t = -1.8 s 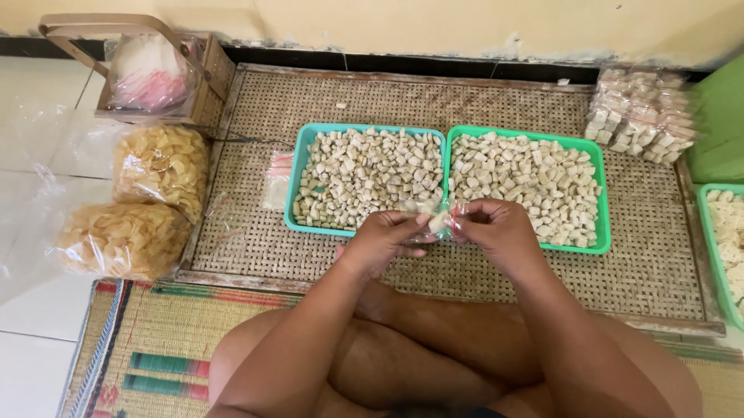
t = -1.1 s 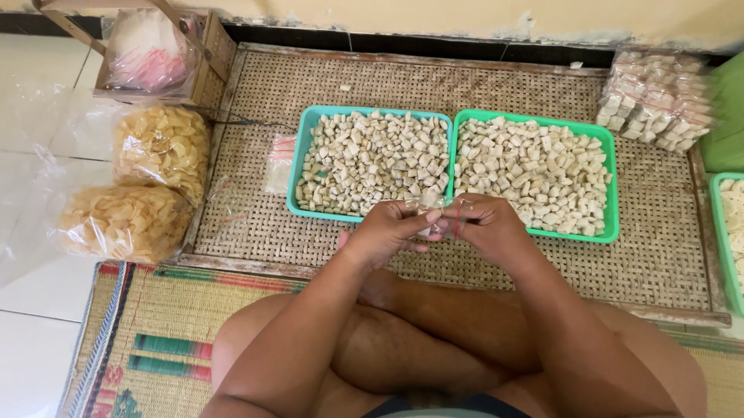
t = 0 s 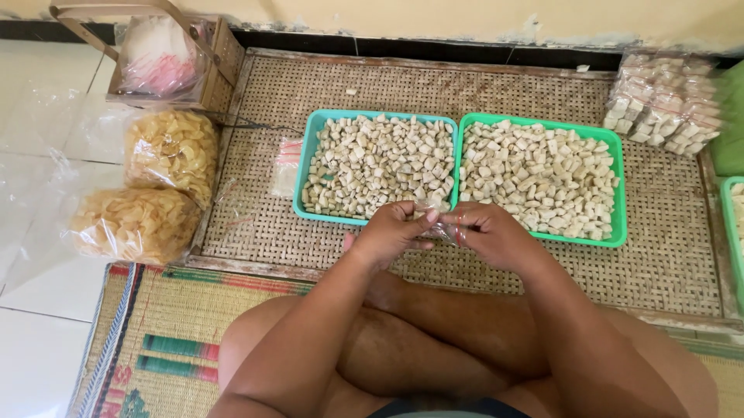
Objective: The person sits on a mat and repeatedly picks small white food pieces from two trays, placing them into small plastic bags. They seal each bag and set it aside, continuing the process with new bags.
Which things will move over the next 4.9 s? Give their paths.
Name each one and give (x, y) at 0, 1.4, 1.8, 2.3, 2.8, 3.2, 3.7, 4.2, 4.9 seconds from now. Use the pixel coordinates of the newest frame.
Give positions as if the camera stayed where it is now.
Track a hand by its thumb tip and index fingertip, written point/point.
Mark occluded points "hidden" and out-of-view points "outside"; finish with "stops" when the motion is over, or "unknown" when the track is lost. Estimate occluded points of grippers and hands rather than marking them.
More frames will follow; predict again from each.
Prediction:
small clear zip bag with red stripe: (432, 223) (256, 136) (251, 133) (261, 131) (293, 140) (414, 192) (422, 197) (421, 198) (430, 209)
small white food piece: hidden hidden hidden hidden (347, 174) (459, 194) (463, 205) (467, 199) (445, 208)
left hand: (438, 211)/(437, 216) (240, 138)/(249, 136) (233, 140)/(242, 136) (246, 137)/(254, 135) (276, 136)/(282, 136) (404, 194)/(406, 182) (420, 202)/(418, 189) (418, 200)/(417, 189) (429, 208)/(428, 199)
right hand: (449, 230)/(434, 220) (324, 200)/(322, 189) (297, 199)/(301, 194) (306, 206)/(305, 205) (356, 179)/(359, 172) (467, 200)/(470, 191) (477, 213)/(477, 202) (480, 206)/(479, 197) (453, 215)/(452, 212)

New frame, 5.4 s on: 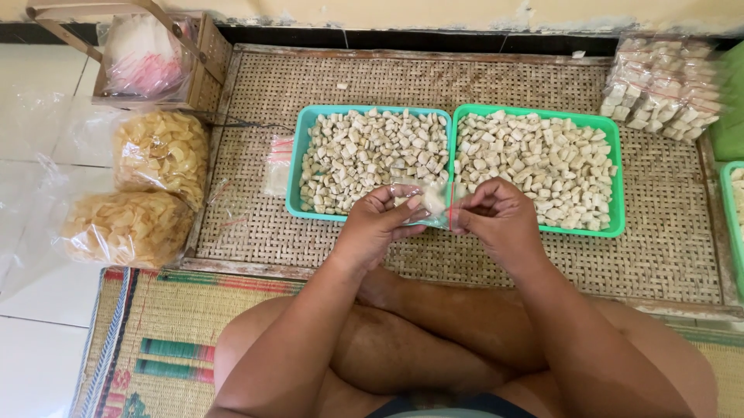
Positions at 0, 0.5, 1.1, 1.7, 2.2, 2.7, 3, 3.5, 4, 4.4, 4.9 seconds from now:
small clear zip bag with red stripe: (423, 203) (430, 210) (427, 209) (426, 211) (426, 211) (395, 170) (369, 158) (375, 160) (386, 174) (394, 177) (402, 185)
small white food piece: (434, 201) (428, 213) (423, 210) (419, 215) (418, 216) hidden hidden hidden hidden hidden hidden
left hand: (418, 200)/(417, 191) (420, 202)/(420, 195) (421, 202)/(418, 195) (421, 204)/(421, 192) (421, 205)/(421, 191) (385, 168)/(381, 153) (360, 156)/(356, 146) (365, 161)/(360, 148) (380, 174)/(375, 158) (387, 176)/(382, 163) (394, 181)/(391, 169)
right hand: (452, 215)/(462, 208) (450, 224)/(440, 213) (447, 226)/(432, 216) (452, 220)/(430, 204) (452, 219)/(426, 205) (463, 196)/(456, 170) (456, 188)/(455, 176) (434, 204)/(434, 191) (442, 183)/(436, 169) (441, 192)/(445, 179) (448, 193)/(447, 182)

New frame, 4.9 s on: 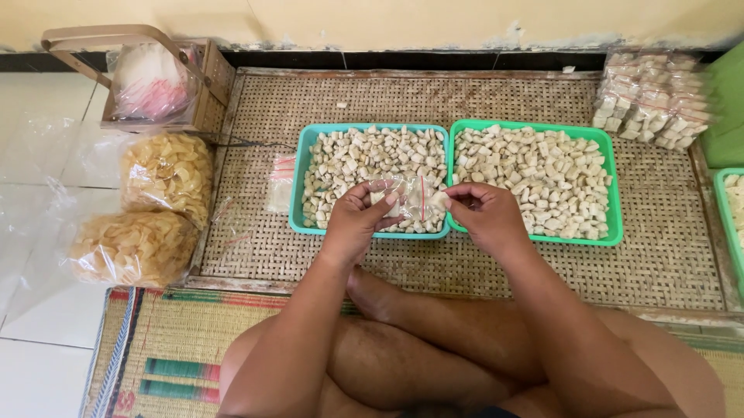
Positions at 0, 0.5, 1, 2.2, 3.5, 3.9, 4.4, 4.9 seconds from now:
small clear zip bag with red stripe: (402, 199) (414, 207) (415, 203) (418, 205) (416, 211) (417, 209) (418, 210) (416, 216)
small white food piece: (439, 201) (437, 204) (429, 201) (427, 196) (411, 200) (414, 199) (404, 204) (398, 206)
left hand: (395, 196)/(392, 184) (407, 202)/(402, 194) (409, 199)/(405, 194) (414, 203)/(410, 194) (415, 208)/(416, 197) (404, 203)/(419, 195) (408, 207)/(414, 203) (407, 205)/(417, 207)
right hand: (448, 205)/(447, 195) (443, 207)/(445, 197) (442, 200)/(443, 193) (439, 206)/(441, 201) (425, 217)/(424, 206) (430, 212)/(430, 202) (429, 218)/(420, 217) (429, 218)/(421, 217)

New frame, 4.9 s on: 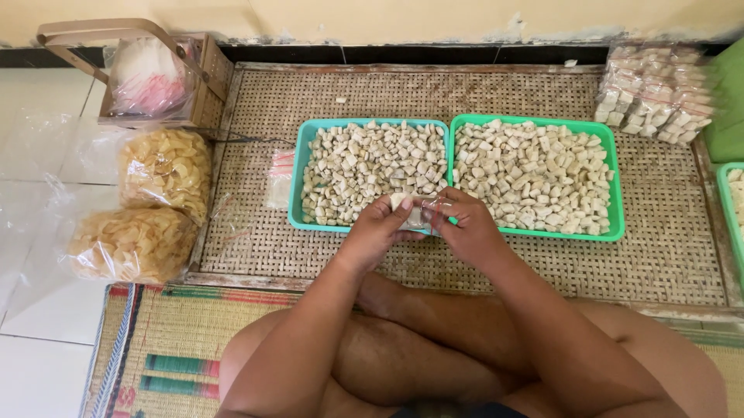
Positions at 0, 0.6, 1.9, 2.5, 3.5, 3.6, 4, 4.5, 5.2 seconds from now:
small clear zip bag with red stripe: (417, 211) (414, 214) (345, 174) (372, 182) (391, 198) (391, 199) (392, 202) (390, 200) (371, 182)
small white food piece: (399, 201) (396, 201) (322, 169) hidden (370, 186) (371, 186) (372, 187) (371, 187) (349, 177)
left hand: (409, 200)/(419, 202) (408, 198)/(413, 203) (336, 160)/(339, 167) (358, 168)/(367, 176) (383, 180)/(390, 189) (385, 181)/(391, 189) (384, 181)/(390, 187) (384, 182)/(391, 186) (370, 173)/(368, 169)
right hand: (430, 213)/(422, 212) (433, 214)/(425, 223) (419, 201)/(417, 192) (420, 208)/(419, 197) (412, 195)/(413, 182) (410, 193)/(412, 182) (407, 194)/(406, 183) (406, 195)/(402, 184) (427, 189)/(419, 166)

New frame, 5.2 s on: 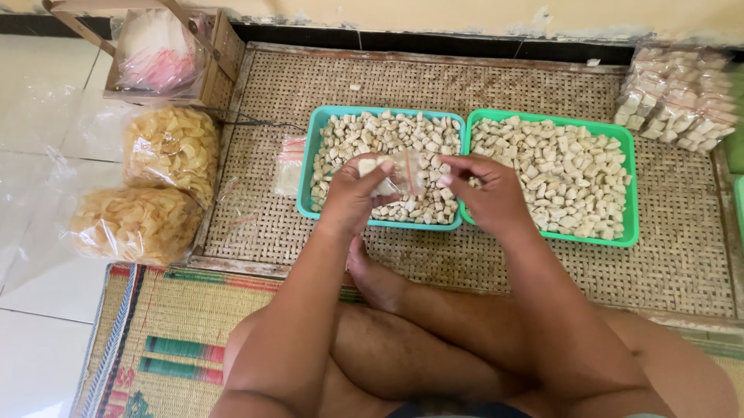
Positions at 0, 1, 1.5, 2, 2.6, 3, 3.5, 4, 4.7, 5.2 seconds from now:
small clear zip bag with red stripe: (389, 174) (365, 161) (379, 170) (421, 203) (423, 201) (420, 199) (414, 199) (411, 199) (409, 201) (398, 192)
small white food piece: (367, 167) hidden hidden (396, 189) (402, 195) (399, 193) (394, 191) (392, 192) (388, 193) (376, 185)
small white food piece: hidden hidden hidden hidden (420, 192) (416, 190) (411, 188) (409, 187) (404, 190) (391, 181)
small white food piece: hidden hidden (436, 171) (451, 199) (434, 191) (431, 188) (425, 186) (423, 185) (419, 187) (406, 179)
left hand: (390, 164)/(387, 161) (354, 145)/(357, 147) (369, 151)/(371, 153) (416, 183)/(417, 181) (435, 203)/(423, 189) (433, 201)/(421, 190) (429, 195)/(416, 189) (429, 195)/(416, 189) (426, 195)/(417, 191) (415, 186)/(405, 181)
right hand: (449, 184)/(442, 160) (432, 178)/(439, 180) (437, 175)/(441, 165) (454, 201)/(456, 190) (444, 199)/(449, 192) (439, 199)/(444, 190) (434, 202)/(440, 190) (437, 204)/(433, 201) (431, 207)/(431, 189) (450, 210)/(446, 205)

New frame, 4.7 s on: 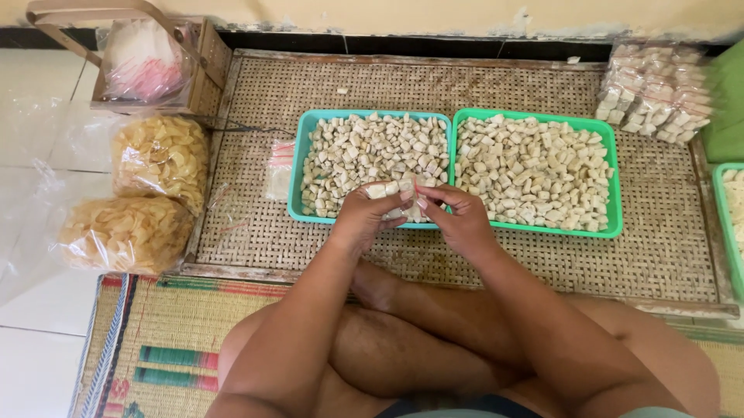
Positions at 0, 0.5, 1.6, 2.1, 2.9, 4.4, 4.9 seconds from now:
small clear zip bag with red stripe: (396, 199) (386, 190) (383, 178) (389, 177) (386, 186) (394, 196) (397, 198)
small white food piece: (375, 192) (363, 184) (362, 174) (367, 176) (365, 180) (373, 186) (376, 187)
small white food piece: (392, 188) (378, 180) (374, 170) (379, 171) (379, 175) (389, 181) (391, 183)
small white food piece: (406, 185) (393, 177) (386, 165) (392, 166) (393, 171) hidden hidden
small white food piece: hidden hidden hidden hidden (441, 176) (421, 203) (411, 202)
left hand: (413, 192)/(405, 189) (401, 184)/(393, 180) (395, 169)/(387, 169) (400, 171)/(390, 170) (401, 175)/(393, 175) (409, 181)/(400, 181) (408, 182)/(402, 184)
right hand: (418, 204)/(417, 187) (437, 207)/(433, 202) (486, 172)/(488, 159) (496, 160)/(493, 164) (445, 185)/(445, 168) (422, 210)/(420, 199) (426, 214)/(424, 200)

